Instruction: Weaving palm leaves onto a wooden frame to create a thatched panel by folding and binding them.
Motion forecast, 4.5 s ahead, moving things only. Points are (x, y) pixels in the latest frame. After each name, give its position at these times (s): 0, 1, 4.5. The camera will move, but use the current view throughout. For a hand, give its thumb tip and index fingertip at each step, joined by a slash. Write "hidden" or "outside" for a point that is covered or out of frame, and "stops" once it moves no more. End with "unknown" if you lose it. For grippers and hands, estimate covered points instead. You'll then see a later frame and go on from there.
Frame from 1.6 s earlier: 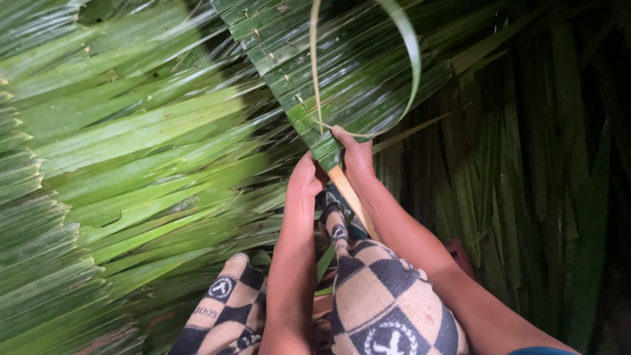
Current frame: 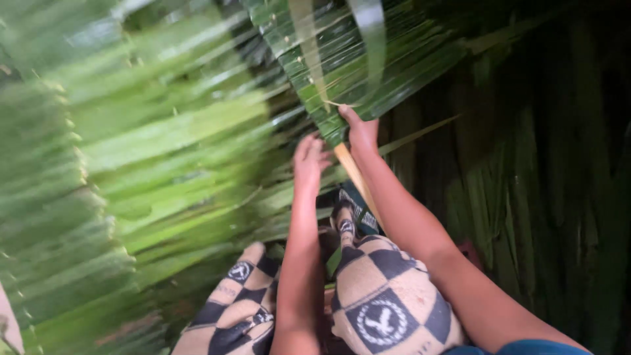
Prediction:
palm thatch panel on a wooden slat: (345, 59) outside (412, 119)
thin binding strip: (370, 35) hidden outside
right hand: (340, 103)/(355, 95) (337, 74)/(346, 74) (569, 276)/(575, 262)

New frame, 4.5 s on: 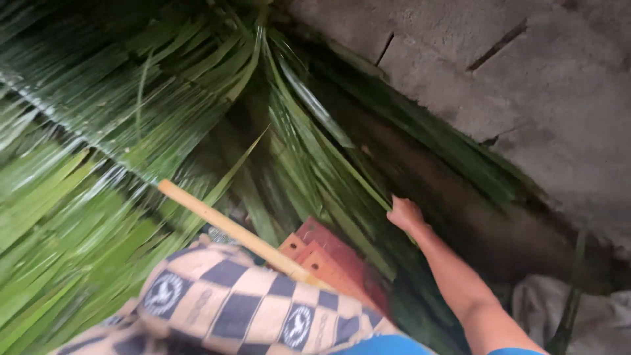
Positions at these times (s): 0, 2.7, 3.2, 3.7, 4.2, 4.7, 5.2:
long green palm leaf: (330, 148) hidden hidden (85, 208) outside (26, 206) (177, 178)
long green palm leaf: hidden (341, 176) (366, 169) (202, 127) outside (41, 182) (170, 171)
right hand: (389, 215)/(391, 205) (438, 158)/(454, 140) (395, 206)/(393, 206) (239, 166)/(246, 165) (68, 197)/(82, 202) (76, 236)/(89, 238) (180, 165)/(191, 154)

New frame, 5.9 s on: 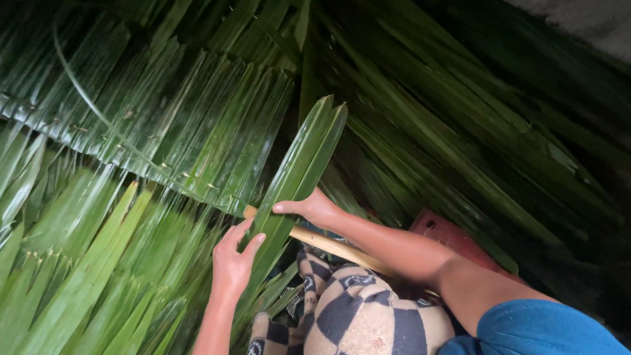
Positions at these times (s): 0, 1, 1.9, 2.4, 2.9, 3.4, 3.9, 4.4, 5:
palm thatch panel on a wooden slat: (168, 123) (168, 123) (66, 212) (71, 152) (180, 130) stops
long green palm leaf: (291, 197) (247, 232) outside (195, 284) (293, 217) (290, 203) (290, 207) (296, 199) (289, 197)
long green palm leaf: (279, 187) (230, 224) outside (153, 256) (279, 208) (279, 199) (280, 203) (282, 193) (277, 193)
left hand: (262, 235)/(251, 220) (215, 276)/(200, 276) outside outside (276, 241)/(255, 234) (273, 234)/(255, 228) (271, 231)/(264, 242) (268, 228)/(257, 228) (266, 236)/(249, 233)
right hand: (274, 209)/(274, 185) (377, 93)/(390, 78) outside (345, 272)/(345, 266) (304, 190)/(314, 195) (284, 193)/(290, 188) (291, 192)/(296, 186) (295, 188)/(299, 187) (293, 174)/(297, 170)

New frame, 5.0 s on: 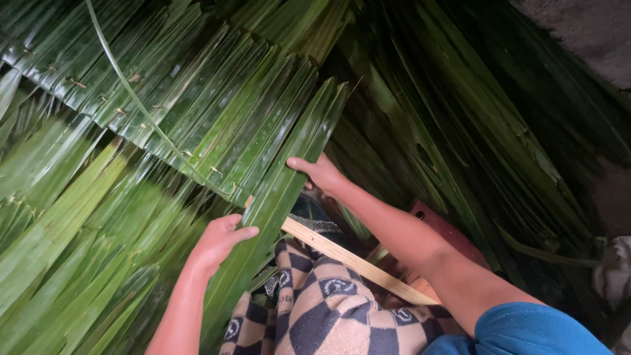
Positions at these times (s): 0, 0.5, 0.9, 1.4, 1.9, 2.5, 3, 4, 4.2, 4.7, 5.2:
long green palm leaf: (283, 187) (272, 204) (278, 192) (275, 196) (268, 196) (278, 194) (287, 169) (306, 189) (290, 184) (300, 163) (311, 169)
long green palm leaf: (270, 182) (260, 197) (267, 185) (264, 188) (255, 188) (265, 185) (278, 162) (293, 182) (277, 177) (289, 153) (302, 160)
left hand: (256, 228)/(237, 221) (249, 224)/(234, 221) (252, 224)/(234, 221) (251, 224)/(235, 220) (251, 223)/(237, 218) (276, 224)/(243, 233) (267, 197)/(259, 204) (257, 228)/(252, 220) (263, 208)/(257, 206) (257, 209)/(255, 204) (248, 208)/(254, 204)
right hand: (289, 163)/(293, 158) (290, 157)/(295, 157) (292, 160)/(300, 159) (268, 185)/(279, 178) (255, 198)/(268, 176) (261, 191)/(268, 171) (270, 186)/(272, 172) (470, 61)/(472, 52) (333, 235)/(321, 220) (264, 188)/(277, 177) (275, 199)/(285, 189)

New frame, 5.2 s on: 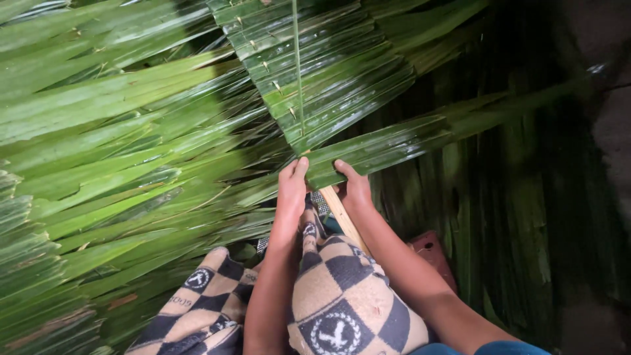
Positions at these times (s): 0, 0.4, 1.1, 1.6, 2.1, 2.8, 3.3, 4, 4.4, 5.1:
long green palm leaf: (380, 153) (381, 159) (377, 147) (379, 135) (375, 144) (378, 138) (381, 138) (369, 141) (383, 133) (384, 166)
long green palm leaf: (377, 141) (378, 148) (373, 135) (375, 123) (371, 132) (374, 126) (377, 126) (364, 129) (379, 122) (383, 148)
left hand: (311, 156)/(313, 157) (311, 158)/(313, 157) (308, 153)/(309, 155) (309, 152)/(313, 151) (313, 152)/(309, 151) (315, 154)/(330, 148) (313, 154)/(325, 155) (323, 150)/(338, 152) (330, 153)/(330, 152) (304, 162)/(311, 168)
right hand: (335, 162)/(343, 159) (339, 171)/(344, 170) (334, 156)/(340, 152) (334, 146)/(346, 144) (335, 146)/(343, 142) (337, 147)/(346, 150) (337, 149)/(342, 152) (340, 141)/(343, 145) (344, 140)/(342, 146) (341, 174)/(340, 176)

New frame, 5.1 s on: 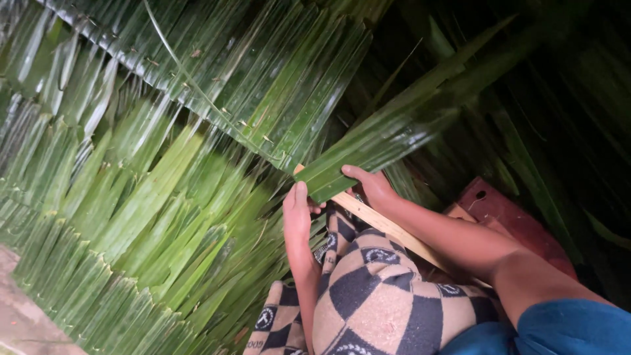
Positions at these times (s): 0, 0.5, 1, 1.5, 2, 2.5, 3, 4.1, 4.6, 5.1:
long green palm leaf: (385, 143) (379, 139) (358, 122) (371, 105) (361, 118) (360, 123) (358, 124) (352, 123) (373, 127) (349, 125)
long green palm leaf: (375, 126) (361, 118) (345, 116) (362, 96) (349, 110) (348, 115) (344, 115) (339, 117) (364, 118) (337, 119)
left hand: (301, 184)/(313, 183) (297, 180)/(300, 179) (297, 181)/(310, 166) (350, 103)/(341, 83) (323, 107)/(326, 107) (310, 146)/(309, 143) (298, 148)/(302, 144) (305, 188)/(302, 186) (302, 188)/(303, 182) (296, 182)/(303, 181)
right hand: (346, 172)/(350, 172) (328, 177)/(332, 166) (318, 155)/(331, 149) (326, 150)/(330, 151) (325, 154)/(327, 147) (322, 150)/(326, 145) (323, 151)/(326, 142) (322, 143)/(331, 140) (335, 152)/(344, 150) (330, 144)/(340, 142)

